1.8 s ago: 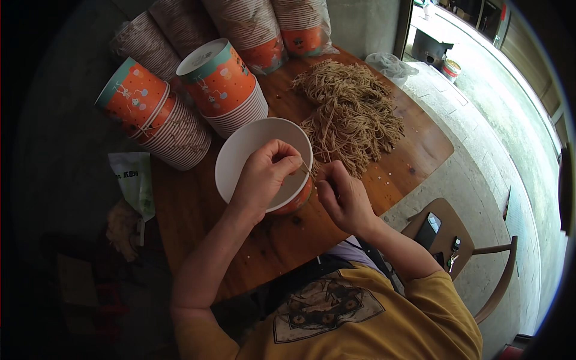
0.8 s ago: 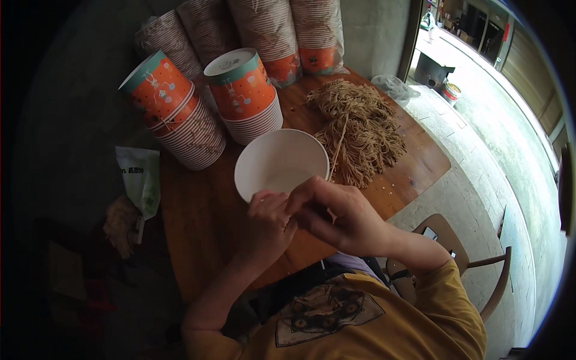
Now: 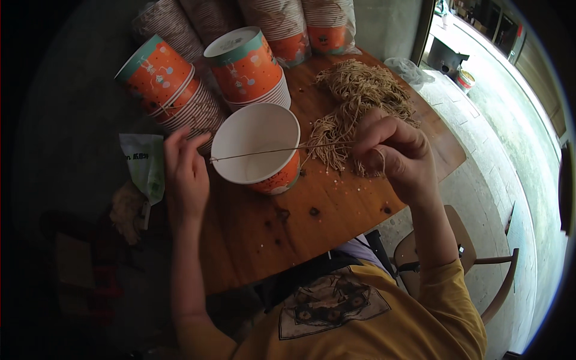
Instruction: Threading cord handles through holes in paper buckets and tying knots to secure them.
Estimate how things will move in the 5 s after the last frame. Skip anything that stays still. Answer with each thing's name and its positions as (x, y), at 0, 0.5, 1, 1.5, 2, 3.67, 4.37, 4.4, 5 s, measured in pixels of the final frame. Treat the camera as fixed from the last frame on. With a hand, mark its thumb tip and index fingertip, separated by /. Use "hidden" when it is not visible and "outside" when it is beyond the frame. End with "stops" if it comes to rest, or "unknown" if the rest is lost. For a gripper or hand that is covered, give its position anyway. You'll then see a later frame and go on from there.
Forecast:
orange paper bucket: (258, 150) (251, 148) (245, 158) (260, 165) (247, 162) (258, 166) stops
tan cord handle: (279, 150) (286, 134) (258, 155) (264, 149) (260, 144) (246, 180) (262, 162) (263, 163) (271, 163)
left hand: (204, 157)/(215, 150) (251, 187)/(258, 177) (246, 193)/(247, 171) (228, 181)/(244, 148) (217, 176)/(232, 149) (236, 187)/(239, 168) (256, 189)/(256, 169) (257, 189)/(256, 169) (266, 192)/(270, 163)
right hand: (374, 150)/(362, 152) (420, 91)/(395, 104) (299, 162)/(298, 164) (284, 163)/(281, 169) (278, 161)/(277, 164) (269, 197)/(273, 192) (281, 185)/(284, 188) (282, 185)/(285, 188) (288, 185)/(294, 188)

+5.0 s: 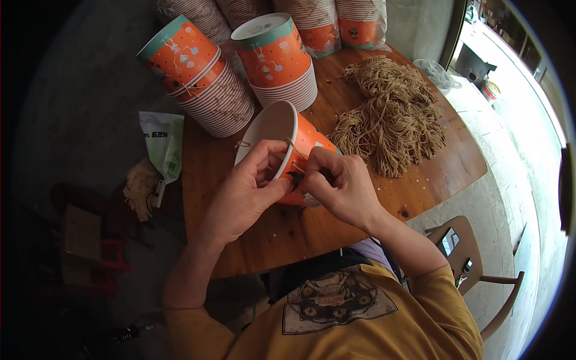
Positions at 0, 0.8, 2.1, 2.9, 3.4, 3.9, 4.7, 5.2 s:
orange paper bucket: (286, 153) (286, 164) (316, 167) (316, 166) (316, 160) (317, 159) (314, 162) (308, 167)
tan cord handle: (296, 151) (282, 158) (336, 160) (355, 157) (365, 164) (351, 154) (352, 156) (359, 175)
left hand: (288, 180)/(294, 151) (324, 176)/(325, 177) (362, 170)/(364, 165) (366, 168)/(371, 173) (361, 154)/(367, 160) (353, 156)/(359, 155) (358, 166)/(358, 157) (348, 186)/(350, 174)
right hand: (311, 175)/(317, 179) (334, 183)/(337, 184) (351, 160)/(351, 154) (331, 138)/(327, 136) (372, 167)/(380, 162) (350, 183)/(363, 172) (366, 160)/(357, 142) (379, 176)/(380, 172)

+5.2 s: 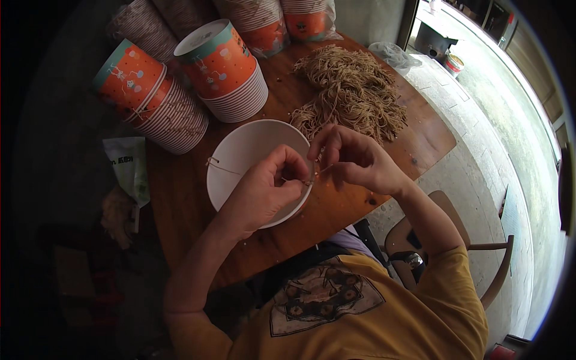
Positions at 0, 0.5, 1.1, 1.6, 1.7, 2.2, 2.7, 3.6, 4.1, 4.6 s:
tan cord handle: (312, 173) (311, 174) (253, 164) (250, 163) (252, 162) (245, 161) (253, 160) (251, 158) (301, 171) (298, 170)
left hand: (304, 185)/(304, 173) (301, 192)/(298, 180) (299, 193)/(295, 179) (290, 198)/(289, 184) (294, 196)/(293, 186) (290, 191)/(289, 181) (295, 192)/(294, 185) (302, 188)/(302, 158) stops
right hand: (334, 170)/(334, 166) (329, 163)/(325, 159) (310, 195)/(312, 184) (311, 194)/(312, 182) (310, 195)/(312, 182) (310, 198)/(312, 184) (310, 196)/(312, 183) (314, 188)/(321, 180) (318, 194)/(324, 179) (312, 194)/(315, 181)

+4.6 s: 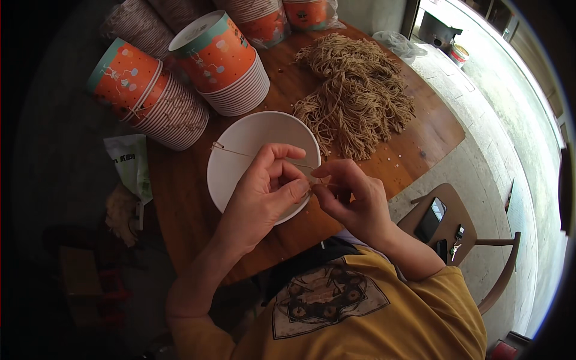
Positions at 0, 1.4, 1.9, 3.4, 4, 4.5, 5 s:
orange paper bucket: (263, 167) (263, 166) (263, 166) (129, 88) (102, 65) (113, 62) (118, 63)
tan cord handle: (302, 166) (257, 159) (301, 155) hidden (137, 91) (132, 94) (138, 97)
nested orange paper buckets: (128, 80) (128, 80) (128, 80) (128, 80) (128, 80) (136, 97) (138, 98)
left hand: (307, 182)/(303, 154) (305, 180)/(306, 176) (308, 206)/(291, 206) (70, 101)/(85, 84) (97, 105)/(104, 101) (111, 101)/(114, 93) (121, 103)/(116, 96)
right hand: (317, 191)/(320, 178) (338, 185)/(336, 183) (350, 171)/(344, 166) (157, 29)/(170, 13) (82, 27)/(108, 21) (98, 14)/(115, 27) (106, 18)/(136, 31)

